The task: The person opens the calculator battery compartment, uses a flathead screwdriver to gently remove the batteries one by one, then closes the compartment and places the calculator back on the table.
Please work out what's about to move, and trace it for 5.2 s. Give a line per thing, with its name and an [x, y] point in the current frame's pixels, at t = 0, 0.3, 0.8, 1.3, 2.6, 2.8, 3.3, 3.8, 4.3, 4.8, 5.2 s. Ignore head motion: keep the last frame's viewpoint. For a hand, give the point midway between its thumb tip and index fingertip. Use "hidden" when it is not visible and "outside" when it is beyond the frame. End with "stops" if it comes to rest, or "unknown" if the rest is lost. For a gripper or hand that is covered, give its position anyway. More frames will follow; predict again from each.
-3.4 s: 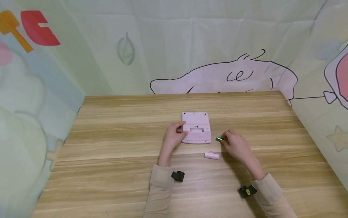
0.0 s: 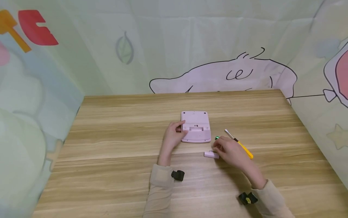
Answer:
pink battery cover: [212, 154] [212, 154] [212, 154] [211, 155] [210, 151] [209, 149] [208, 143] [205, 140] [203, 137] [199, 133] [197, 131]
right hand: [207, 147] [206, 148] [204, 148] [203, 149] [204, 145] [203, 144] [201, 138] [199, 136] [198, 133] [194, 129] [192, 127]

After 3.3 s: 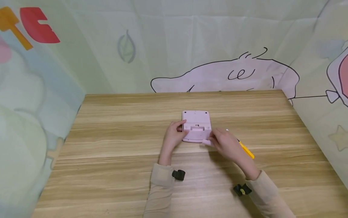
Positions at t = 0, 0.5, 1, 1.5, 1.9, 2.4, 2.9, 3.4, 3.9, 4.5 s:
pink battery cover: [209, 143] [206, 140] [204, 137] [201, 133] [198, 131] [198, 129] stops
right hand: [203, 138] [200, 136] [199, 133] [196, 129] [193, 127] [192, 125] stops

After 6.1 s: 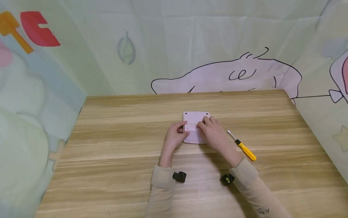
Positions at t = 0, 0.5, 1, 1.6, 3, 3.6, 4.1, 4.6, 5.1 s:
right hand: [192, 128] [194, 128] [198, 129] [202, 130] [202, 127] stops

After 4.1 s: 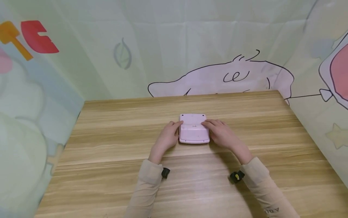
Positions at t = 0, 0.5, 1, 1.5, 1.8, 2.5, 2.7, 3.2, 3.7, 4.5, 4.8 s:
right hand: [198, 127] [199, 127] [199, 126] [200, 126] [200, 125] [200, 123] [200, 122] [200, 120] stops

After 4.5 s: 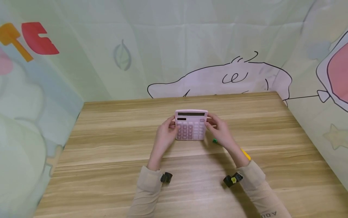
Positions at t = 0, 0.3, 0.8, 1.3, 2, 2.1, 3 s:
right hand: [198, 118] [197, 119] [196, 120] [195, 123] stops

